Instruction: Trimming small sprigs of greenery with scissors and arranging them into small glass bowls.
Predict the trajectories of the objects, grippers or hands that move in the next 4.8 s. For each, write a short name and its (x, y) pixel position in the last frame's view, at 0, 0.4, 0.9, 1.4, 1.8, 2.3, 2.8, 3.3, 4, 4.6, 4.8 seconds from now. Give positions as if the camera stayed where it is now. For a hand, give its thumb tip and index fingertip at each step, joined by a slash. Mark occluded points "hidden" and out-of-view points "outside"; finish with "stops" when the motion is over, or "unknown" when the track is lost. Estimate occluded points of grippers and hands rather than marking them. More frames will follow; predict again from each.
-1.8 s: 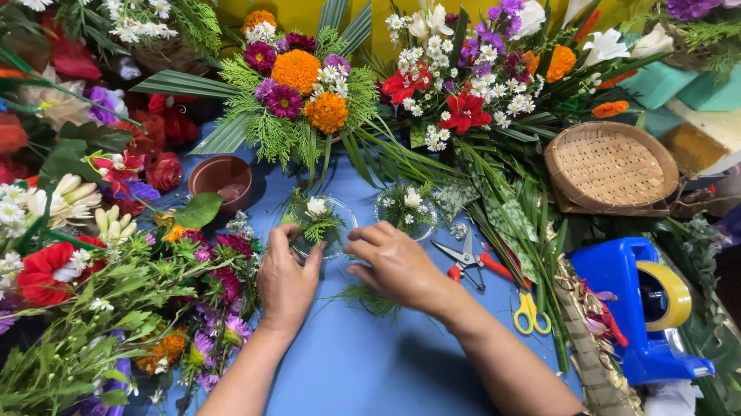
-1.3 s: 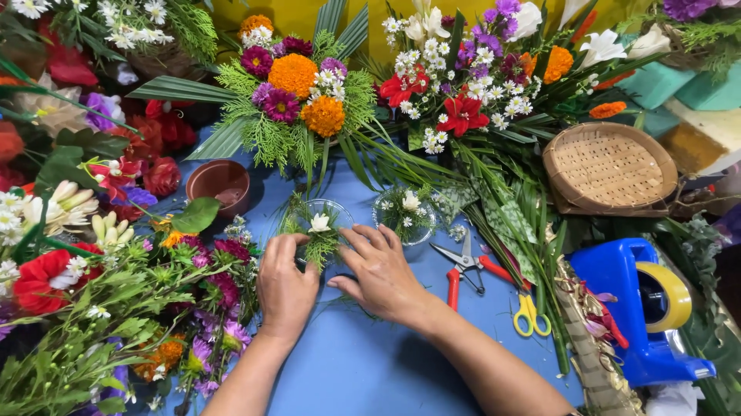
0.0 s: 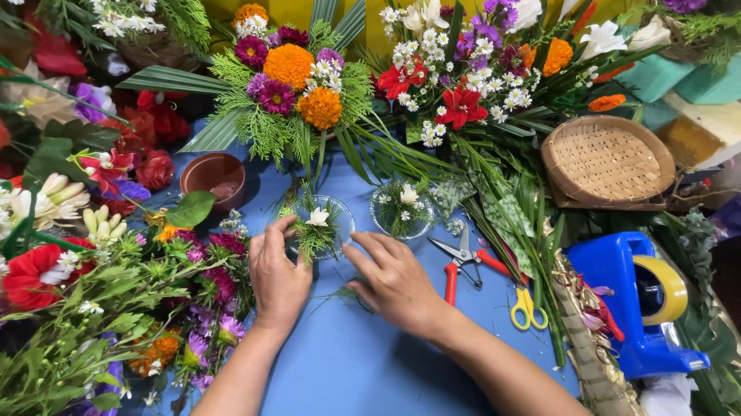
bunch of wispy green sprigs: (357, 297) (357, 297) (357, 297) (357, 297) (357, 297) (357, 297) (357, 295) (392, 292) (364, 298) (375, 294) (369, 293)
right hand: (351, 280)/(344, 245) (408, 243)/(408, 238) (411, 241)/(416, 231) (407, 244)/(409, 240) (348, 283)/(346, 260) (382, 270)/(390, 271) (362, 295)/(353, 278) (331, 301)/(338, 297) (361, 286)/(360, 284) (401, 310)/(401, 288) (389, 303)/(394, 287)

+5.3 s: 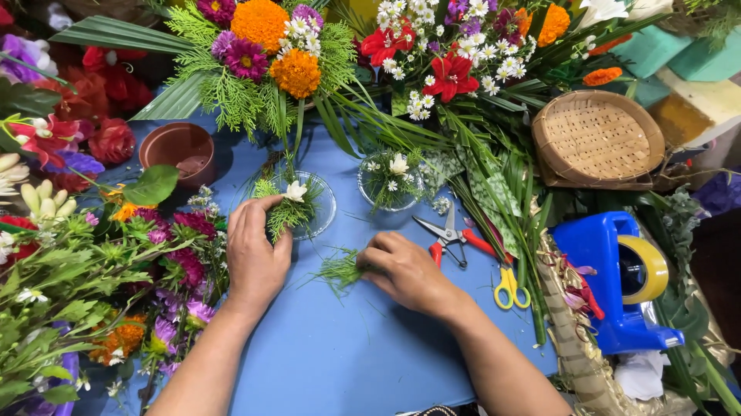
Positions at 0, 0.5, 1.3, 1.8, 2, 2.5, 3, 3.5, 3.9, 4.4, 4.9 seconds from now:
bunch of wispy green sprigs: (344, 269) (349, 269) (349, 269) (349, 269) (349, 269) (342, 270) (345, 271) (369, 269) stops
left hand: (285, 229)/(281, 198) (284, 228)/(280, 198) (285, 230)/(280, 200) (285, 231)/(280, 202) (284, 231)/(280, 202) (283, 229)/(279, 200) (282, 228)/(279, 198) (309, 247)/(297, 217) (348, 274)/(346, 245) (349, 271)/(347, 243) (362, 281)/(352, 246)
right hand: (363, 277)/(366, 266) (359, 319)/(359, 250) (394, 264)/(383, 247) (365, 253)/(355, 232) (371, 246)/(350, 232) (359, 274)/(358, 260) (366, 259)/(365, 255) (375, 246)/(374, 245) (380, 250)/(376, 243) (377, 258)/(374, 251) (374, 258)/(373, 253)

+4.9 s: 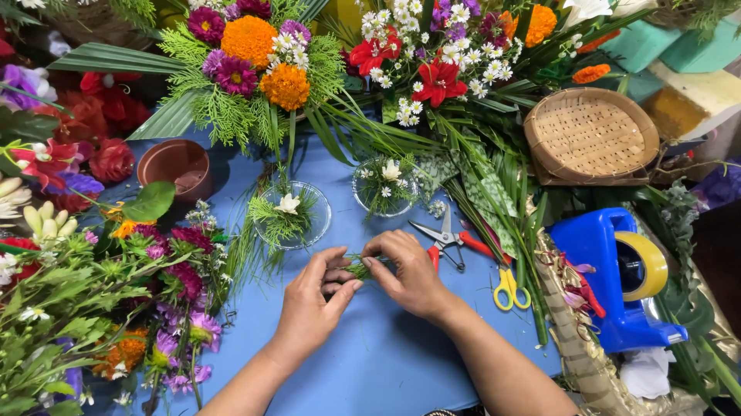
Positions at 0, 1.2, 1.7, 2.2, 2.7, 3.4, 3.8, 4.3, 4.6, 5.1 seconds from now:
left hand: (356, 286)/(345, 252) (340, 278)/(342, 260) (347, 276)/(341, 251) (345, 272)/(350, 264) (348, 275)/(348, 266) (342, 272)/(346, 263) (346, 276)/(347, 263) (337, 272)/(339, 259) (340, 274)/(341, 263) (342, 276)/(343, 265)
right hand: (367, 263)/(366, 259) (364, 266)/(362, 261) (368, 264)/(366, 257) (362, 275)/(358, 264) (360, 276)/(356, 268) (362, 275)/(357, 267) (358, 276)/(352, 268) (373, 263)/(368, 252) (369, 267)/(365, 254) (358, 281)/(352, 258)

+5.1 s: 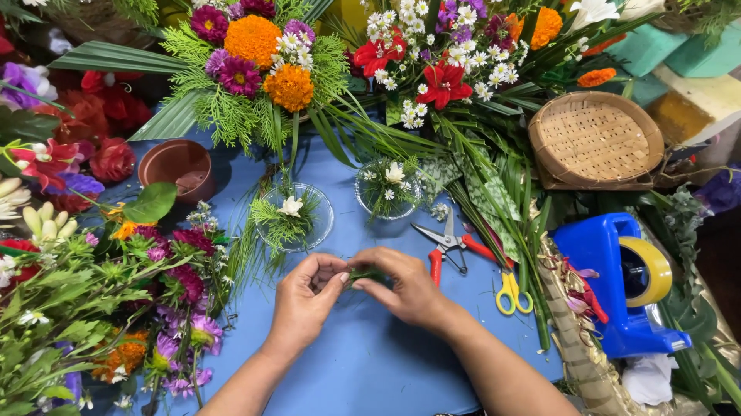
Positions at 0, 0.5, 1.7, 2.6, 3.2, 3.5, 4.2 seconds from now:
single thin green sprig: (351, 270) (355, 260) (351, 268) (348, 267) (348, 268) (346, 269) (336, 239)
left hand: (344, 280)/(345, 269) (334, 266)/(347, 260) (343, 274)/(352, 273) (341, 275)/(347, 281) (344, 278)/(345, 279) (344, 280)/(344, 279) (319, 274)/(302, 264)
right hand: (360, 285)/(355, 262) (370, 270)/(366, 262) (364, 275)/(359, 268) (361, 276)/(359, 268) (358, 274)/(354, 271) (357, 273)/(353, 271) (348, 240)/(346, 237)

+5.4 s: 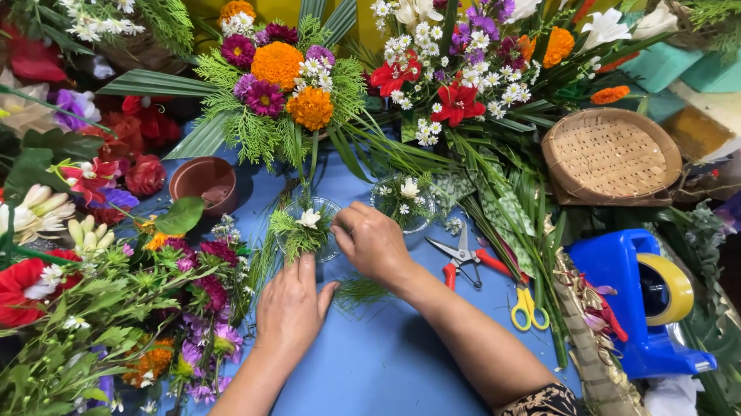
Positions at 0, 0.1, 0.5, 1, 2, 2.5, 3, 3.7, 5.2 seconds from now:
left hand: (332, 282)/(304, 255) (333, 281)/(305, 258) (335, 284)/(310, 270) (335, 280)/(311, 270) (333, 279)/(310, 265) (329, 278)/(310, 263) (329, 277)/(310, 264) (326, 276)/(307, 266) (325, 274)/(308, 271)

